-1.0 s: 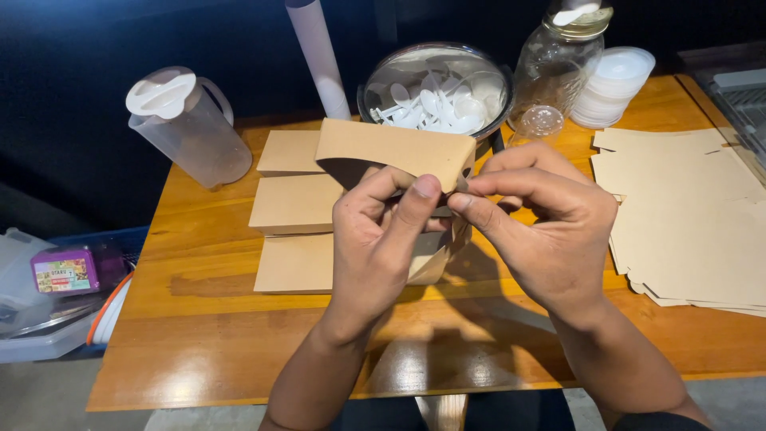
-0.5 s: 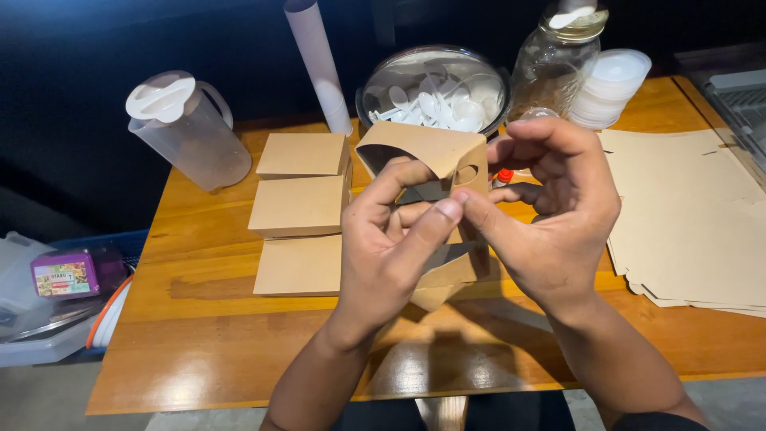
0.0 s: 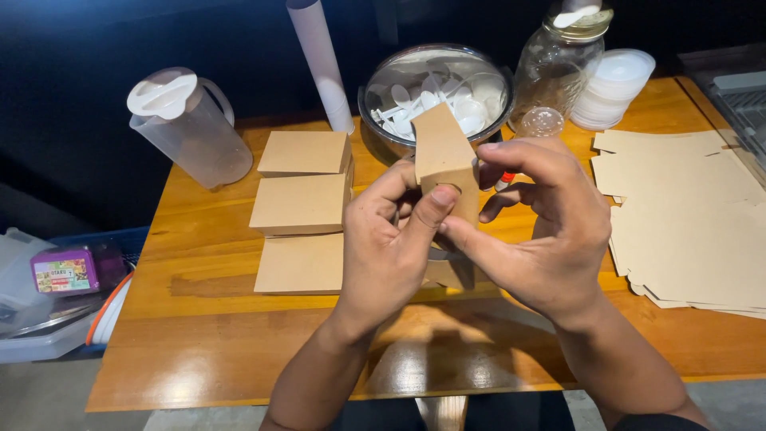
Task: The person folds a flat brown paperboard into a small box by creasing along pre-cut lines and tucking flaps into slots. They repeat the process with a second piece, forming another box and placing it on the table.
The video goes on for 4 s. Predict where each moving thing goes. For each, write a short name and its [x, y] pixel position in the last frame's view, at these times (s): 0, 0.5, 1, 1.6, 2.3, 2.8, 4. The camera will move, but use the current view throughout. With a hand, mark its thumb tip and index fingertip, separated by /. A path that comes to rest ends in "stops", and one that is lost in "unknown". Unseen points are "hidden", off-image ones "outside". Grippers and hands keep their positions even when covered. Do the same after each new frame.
brown paperboard box: [448, 186] [430, 185] [482, 142] [464, 146] [456, 180] [470, 197] [489, 288]
left hand: [451, 189]/[453, 192] [457, 195]/[448, 178] [332, 210]/[245, 153] [398, 202]/[402, 130] [354, 206]/[399, 164] [410, 222]/[439, 154] [472, 286]/[470, 244]
right hand: [439, 213]/[490, 151] [429, 231]/[498, 125] [572, 158]/[690, 81] [544, 135]/[592, 47] [506, 156]/[502, 120] [512, 165]/[497, 129] [493, 274]/[476, 217]

